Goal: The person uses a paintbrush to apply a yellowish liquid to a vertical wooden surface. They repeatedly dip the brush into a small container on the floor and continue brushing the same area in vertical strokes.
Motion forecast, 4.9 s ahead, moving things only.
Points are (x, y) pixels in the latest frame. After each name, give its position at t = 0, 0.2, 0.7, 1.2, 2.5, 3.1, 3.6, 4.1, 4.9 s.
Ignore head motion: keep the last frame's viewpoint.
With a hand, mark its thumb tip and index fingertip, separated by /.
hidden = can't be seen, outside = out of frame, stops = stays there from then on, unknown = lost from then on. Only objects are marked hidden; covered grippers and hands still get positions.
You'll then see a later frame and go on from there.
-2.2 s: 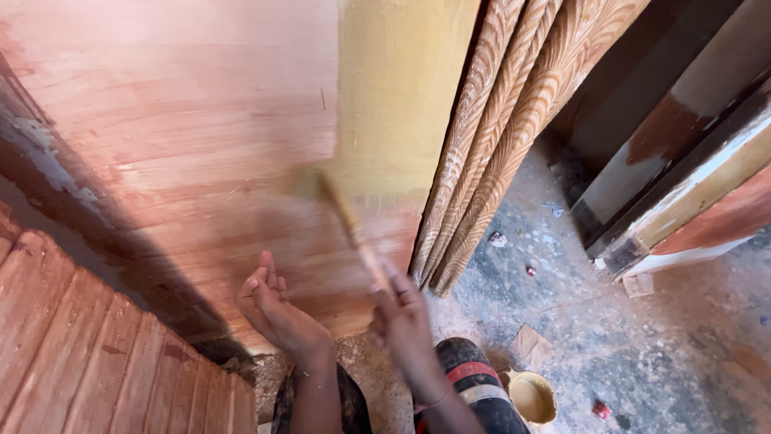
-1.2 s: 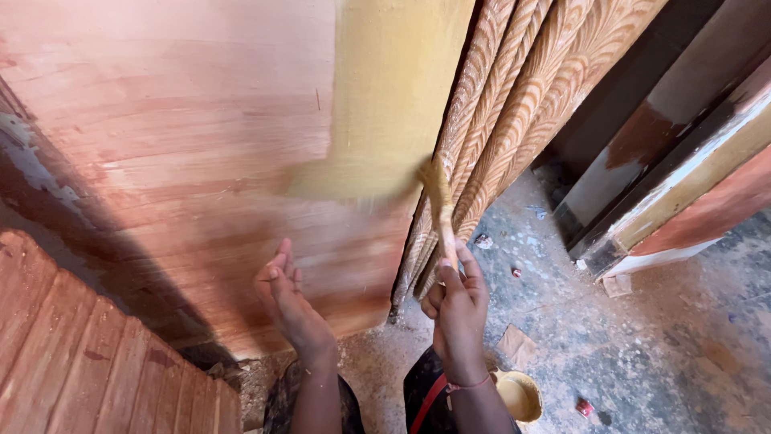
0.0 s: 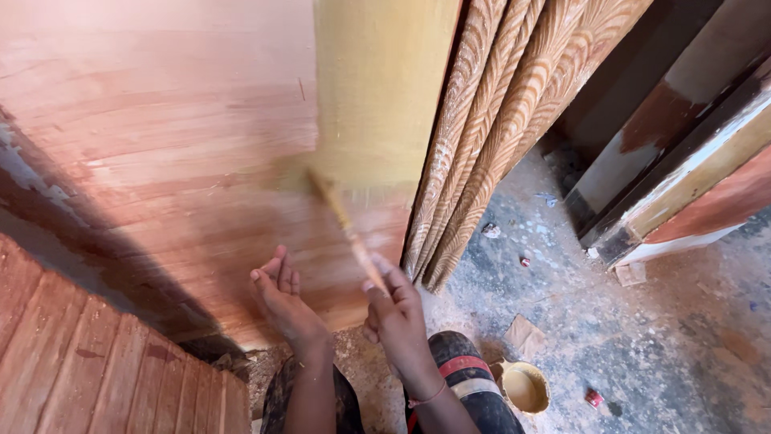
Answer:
wooden-handled paintbrush: (348, 230) (393, 226) (385, 240) (426, 235) (373, 243) (383, 237) (442, 231) (345, 258) (360, 247)
left hand: (254, 275)/(275, 260) (260, 271)/(276, 258) (324, 252)/(321, 245) (345, 269)/(337, 248) (324, 273)/(329, 255) (310, 276)/(325, 258) (304, 277)/(322, 260) (294, 278)/(318, 261) (287, 283)/(312, 268)
right hand: (370, 284)/(370, 256) (401, 276)/(405, 248) (401, 285)/(399, 259) (427, 277)/(432, 251) (394, 291)/(392, 264) (395, 288)/(395, 261) (430, 276)/(439, 257) (375, 298)/(371, 272) (381, 294)/(378, 270)

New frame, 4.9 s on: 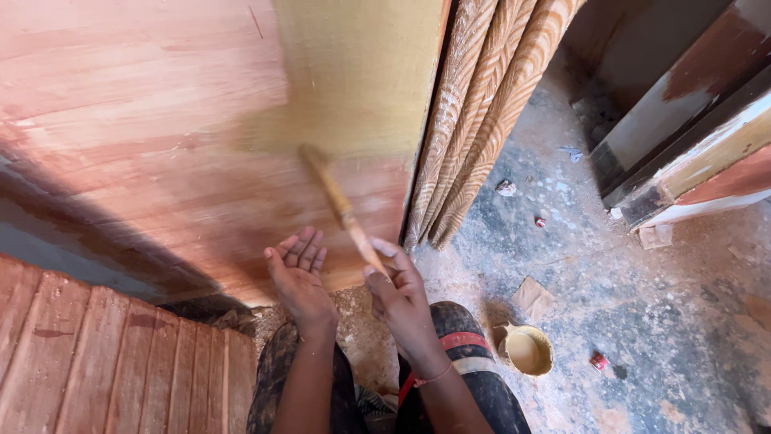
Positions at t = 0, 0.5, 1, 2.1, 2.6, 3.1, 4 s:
wooden-handled paintbrush: (347, 218) (435, 204) (336, 221) (386, 216) (293, 227) (293, 215) (292, 231)
left hand: (267, 255)/(297, 239) (267, 255)/(296, 238) (268, 257)/(297, 242) (238, 265)/(269, 247) (224, 269)/(259, 249) (225, 270)/(256, 252) (215, 273)/(250, 255)
right hand: (368, 271)/(367, 244) (412, 260)/(428, 240) (365, 273)/(362, 248) (374, 268)/(386, 245) (319, 279)/(324, 249) (308, 271)/(316, 243) (316, 280)/(320, 250)

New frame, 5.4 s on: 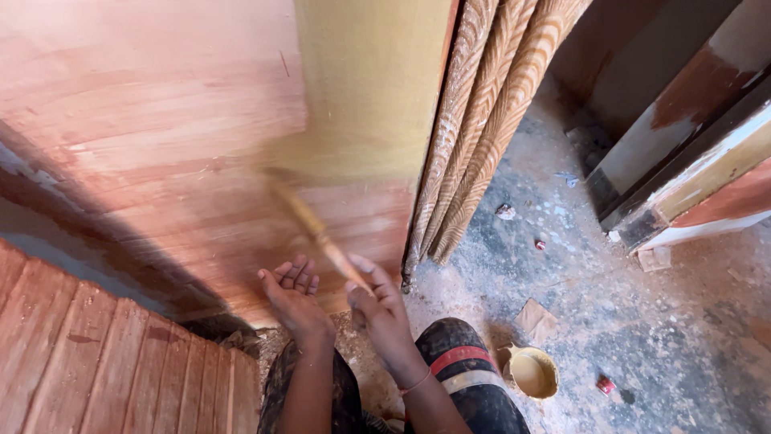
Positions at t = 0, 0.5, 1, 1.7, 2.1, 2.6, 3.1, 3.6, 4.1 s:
wooden-handled paintbrush: (322, 239) (362, 221) (429, 215) (406, 222) (299, 246) (308, 232) (414, 226) (406, 221) (330, 236)
left hand: (260, 276)/(288, 267) (259, 277)/(288, 267) (255, 277)/(285, 266) (249, 280)/(279, 268) (230, 284)/(263, 270) (230, 286)/(264, 272) (234, 285)/(267, 271) (254, 278)/(284, 268) (263, 277)/(291, 266)
right hand: (353, 287)/(352, 258) (377, 273)/(380, 244) (414, 266)/(426, 246) (392, 278)/(403, 255) (331, 288)/(328, 263) (323, 283)/(329, 256) (395, 277)/(410, 258) (403, 271)/(411, 249) (372, 280)/(369, 253)

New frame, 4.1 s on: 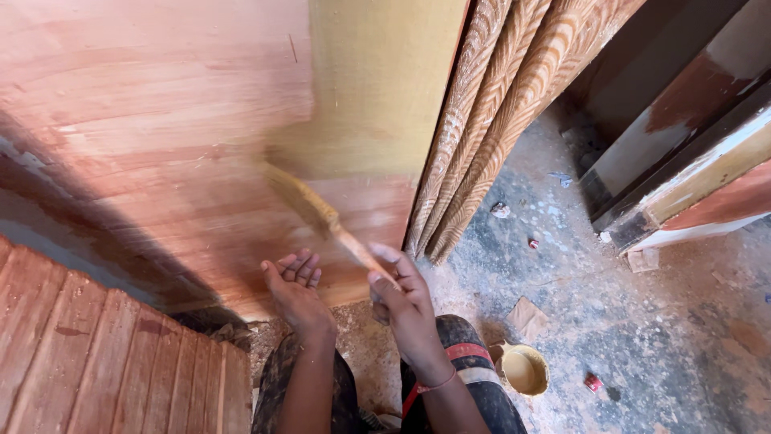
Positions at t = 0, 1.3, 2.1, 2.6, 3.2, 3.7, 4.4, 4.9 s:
wooden-handled paintbrush: (335, 229) (375, 245) (371, 251) (359, 194) (337, 201) (322, 215) (354, 199) (359, 227)
right hand: (377, 276)/(374, 249) (393, 285)/(397, 259) (385, 288)/(379, 256) (372, 259)/(367, 222) (350, 271)/(353, 236) (341, 272)/(339, 236) (366, 266)/(369, 230) (375, 277)/(378, 243)

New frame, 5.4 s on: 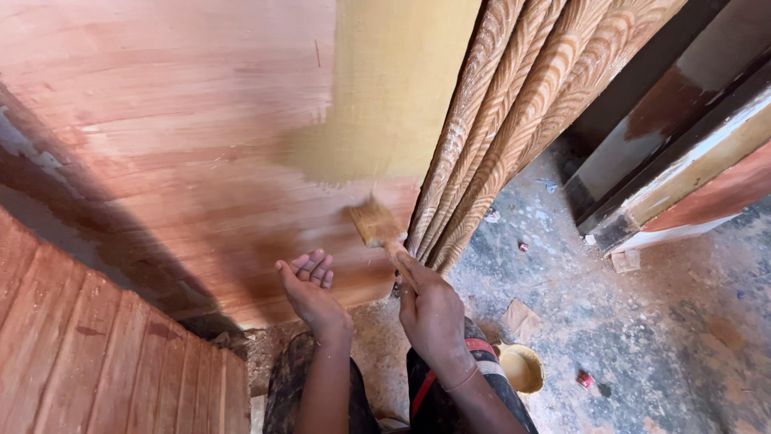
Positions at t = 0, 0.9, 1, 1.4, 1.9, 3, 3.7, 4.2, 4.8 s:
wooden-handled paintbrush: (390, 242) (458, 185) (446, 200) (461, 176) (435, 203) (452, 155) (427, 160) (403, 253) (349, 230)
left hand: (277, 265)/(305, 258) (294, 265)/(323, 253) (304, 263)/(336, 248) (307, 263)/(340, 242) (311, 262)/(341, 243) (315, 260)/(338, 241) (314, 255)/(336, 239) (317, 224)/(322, 219) (315, 247)/(297, 246)
right hand: (405, 276)/(401, 243) (454, 248)/(465, 213) (447, 253)/(456, 223) (463, 236)/(474, 203) (437, 247)/(445, 232) (463, 208)/(446, 217) (439, 207)/(428, 215) (411, 274)/(406, 288) (371, 256)/(376, 240)

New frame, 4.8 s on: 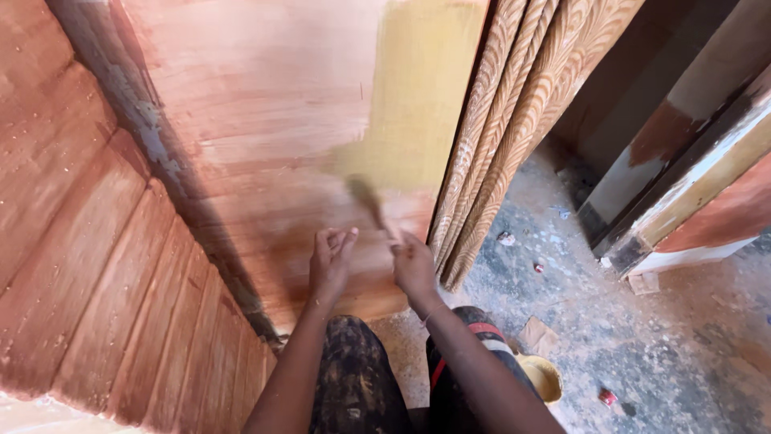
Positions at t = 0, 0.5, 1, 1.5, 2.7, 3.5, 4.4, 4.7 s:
wooden-handled paintbrush: (381, 219) (360, 229) (376, 224) (415, 219) (442, 219) (378, 228) (389, 224) (439, 226)
left hand: (354, 232)/(338, 234) (348, 223)/(336, 220) (349, 223)/(340, 212) (351, 225)/(341, 212) (355, 229)/(347, 220) (360, 229)/(367, 238) (335, 223)/(351, 233) (341, 224)/(349, 232)
right hand: (398, 239)/(401, 228) (378, 262)/(379, 244) (385, 253)/(388, 236) (413, 249)/(421, 231) (432, 249)/(440, 233) (385, 241)/(382, 245) (399, 236)/(401, 246) (426, 226)/(422, 236)

